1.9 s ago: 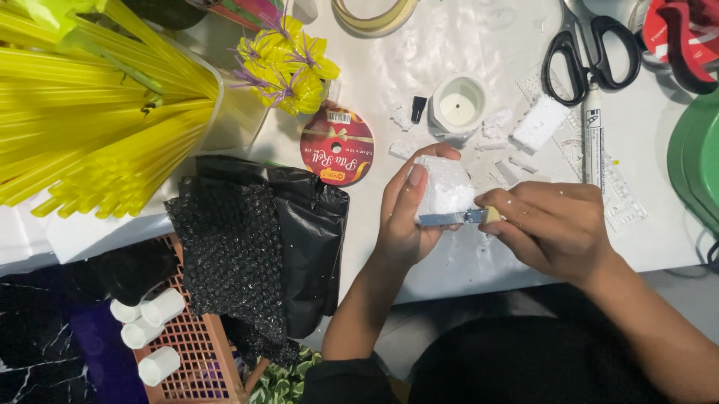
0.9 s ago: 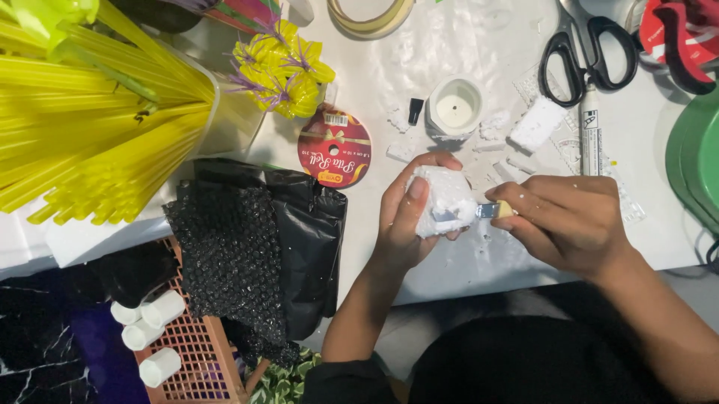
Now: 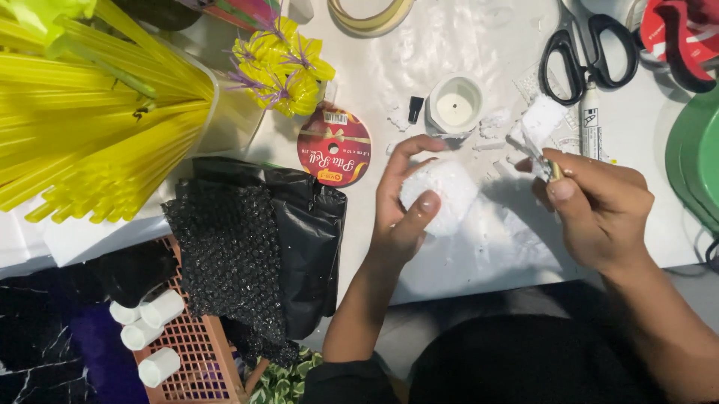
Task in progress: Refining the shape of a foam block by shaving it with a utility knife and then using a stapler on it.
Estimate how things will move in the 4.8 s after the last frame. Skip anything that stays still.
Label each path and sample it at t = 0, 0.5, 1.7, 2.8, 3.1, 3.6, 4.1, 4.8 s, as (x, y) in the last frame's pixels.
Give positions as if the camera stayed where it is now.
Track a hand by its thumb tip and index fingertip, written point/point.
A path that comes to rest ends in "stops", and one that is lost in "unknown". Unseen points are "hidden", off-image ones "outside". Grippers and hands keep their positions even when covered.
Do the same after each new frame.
white foam block: (442, 195) (445, 186) (446, 194) (452, 206) (451, 207) (458, 212) (456, 212) (452, 208)
yellow utility knife: (552, 169) (499, 212) (496, 213) (504, 214) (509, 213) (510, 206) (507, 203) (547, 175)
left hand: (435, 196)/(442, 146) (426, 169)/(453, 150) (426, 181)/(458, 166) (433, 195)/(464, 179) (433, 197)/(464, 181) (444, 199)/(476, 186) (441, 200)/(471, 182) (443, 197)/(467, 177)
right hand: (559, 181)/(542, 155) (497, 216)/(491, 198) (490, 223)/(490, 199) (505, 225)/(495, 200) (515, 221)/(499, 200) (517, 216)/(501, 190) (517, 211)/(499, 187) (548, 185)/(535, 165)

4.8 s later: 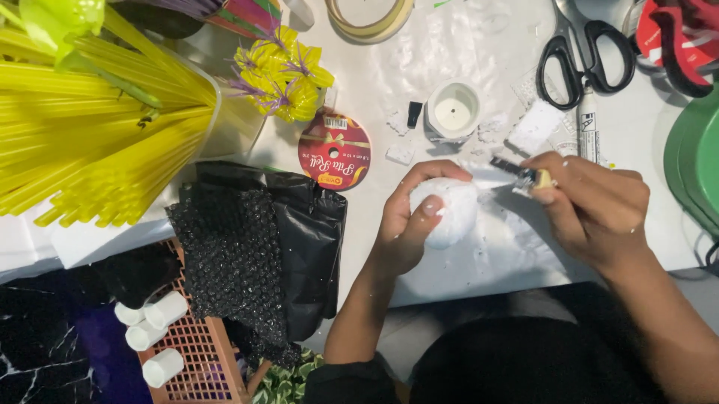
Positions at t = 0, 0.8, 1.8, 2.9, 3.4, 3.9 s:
white foam block: (447, 211) (431, 187) (444, 205) (449, 212) (448, 218) (444, 220)
yellow utility knife: (540, 178) (521, 194) (496, 217) (500, 216) (499, 219) (518, 209)
left hand: (437, 201)/(462, 180) (438, 200)/(433, 155) (432, 192)/(462, 179) (436, 203)/(465, 186) (436, 212)/(466, 195) (434, 214)/(463, 196)
right hand: (541, 188)/(530, 168) (521, 201)/(511, 178) (493, 222)/(498, 211) (498, 228)/(497, 203) (499, 228)/(497, 209) (522, 222)/(514, 199)

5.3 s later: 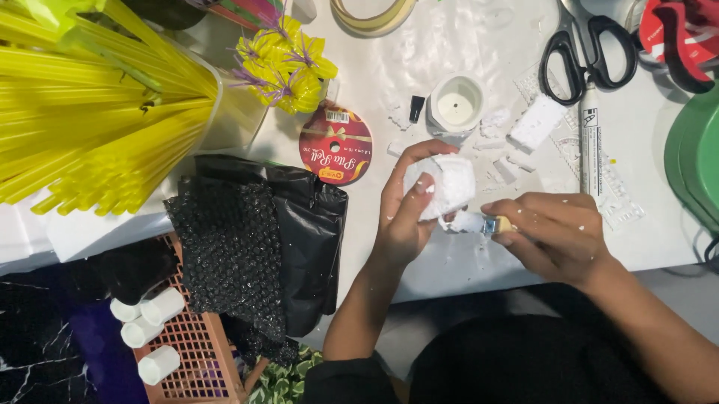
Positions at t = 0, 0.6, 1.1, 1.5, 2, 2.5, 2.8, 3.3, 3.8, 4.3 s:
white foam block: (443, 185) (449, 196) (452, 202) (451, 205) (450, 212) (453, 213) (449, 215) (454, 217) (464, 220) (456, 220)
left hand: (432, 180)/(451, 155) (439, 186)/(464, 165) (440, 196)/(466, 172) (434, 202)/(460, 175) (431, 207)/(460, 182) (435, 209)/(463, 183) (427, 210)/(458, 185) (438, 211)/(464, 187) (448, 216)/(475, 190) (438, 213)/(465, 188)
right hand: (501, 234)/(490, 208) (493, 227)/(491, 202) (499, 234)/(497, 205) (496, 233)/(495, 207) (498, 232)/(492, 212) (503, 236)/(516, 215) (499, 237)/(510, 215) (502, 236)/(516, 212) (518, 233)/(516, 214) (511, 229)/(519, 213)

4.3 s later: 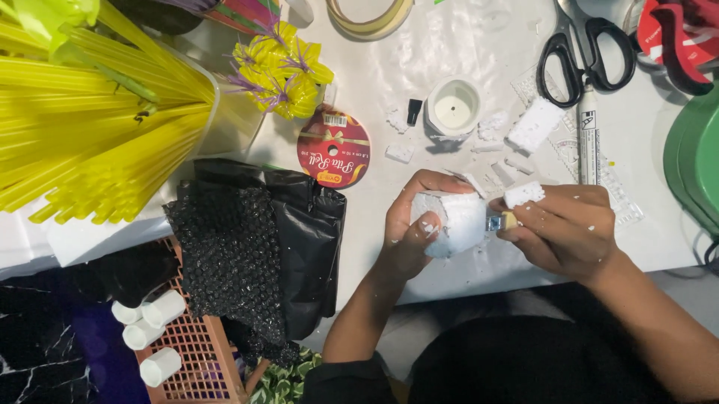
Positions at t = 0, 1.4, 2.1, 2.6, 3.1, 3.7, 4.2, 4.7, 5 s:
white foam block: (452, 223) (443, 218) (437, 225) (436, 210) (438, 209) (452, 216) (454, 221) (455, 228) (450, 231)
yellow utility knife: (507, 221) (527, 203) (517, 198) (562, 172) (508, 227) (509, 226) (509, 226) (510, 230) (514, 232)
left hand: (434, 217)/(461, 191) (446, 222)/(459, 181) (460, 238)/(475, 211) (461, 208)/(460, 188) (435, 208)/(454, 184) (445, 219)/(470, 189) (441, 221)/(469, 191) (442, 236)/(473, 193) (436, 238)/(467, 188)
right hand: (507, 232)/(516, 216) (525, 211)/(527, 190) (528, 208)/(510, 189) (574, 166)/(558, 157) (510, 239)/(501, 216) (507, 239)/(506, 216) (505, 240)/(511, 220) (511, 243)/(514, 220) (514, 242)/(520, 226)

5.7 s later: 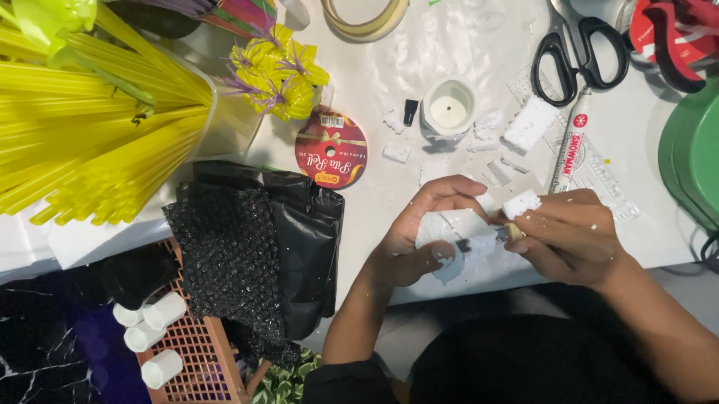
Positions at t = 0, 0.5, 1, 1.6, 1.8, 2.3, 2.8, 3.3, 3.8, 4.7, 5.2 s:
white foam block: (453, 239) (434, 219) (444, 218) (422, 175) (407, 163) (427, 140) (443, 194) (439, 210) (471, 240) (467, 173) (481, 125)
yellow utility knife: (512, 232) (544, 206) (546, 229) (540, 170) (494, 192) (503, 211) stops
left hand: (445, 251)/(477, 190) (439, 237)/(431, 179) (456, 237)/(455, 189) (444, 188)/(413, 135) (427, 167)/(385, 137) (432, 149)/(412, 115) (454, 199)/(452, 171) (434, 203)/(438, 185) (497, 242)/(501, 220) (469, 191)/(450, 151) (414, 178)/(403, 136)
right hand: (519, 244)/(514, 225) (544, 215)/(550, 199) (500, 219)/(484, 216) (531, 186)/(526, 144) (506, 220)/(492, 172) (519, 191)/(517, 167) (551, 129)/(518, 155) (589, 100)/(564, 127) (463, 175)/(426, 144) (488, 169)/(464, 134) (479, 159)/(476, 98)

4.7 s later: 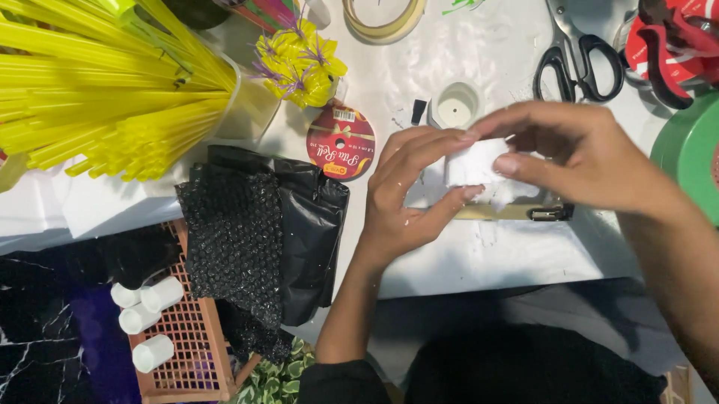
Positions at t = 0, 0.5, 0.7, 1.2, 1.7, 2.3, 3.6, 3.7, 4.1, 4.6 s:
white foam block: (476, 166) (491, 123) (479, 143) (496, 156) (515, 140) (540, 117) (480, 92) (479, 96) (467, 101) (470, 107)
left hand: (477, 182)/(463, 142) (427, 167)/(418, 128) (485, 181)/(473, 117) (473, 188)/(485, 146) (464, 201)/(434, 141) (415, 132)/(405, 100) (427, 164)/(426, 149) (417, 159)/(426, 148) (447, 139)/(425, 105) (466, 138)/(430, 86)
right hand: (495, 165)/(475, 131) (488, 155)/(488, 97) (482, 185)/(490, 112) (493, 196)/(501, 130) (507, 176)/(536, 115) (530, 144)/(555, 75) (471, 128)/(480, 61) (467, 130)/(480, 72) (460, 129)/(457, 73) (504, 127)/(444, 79)

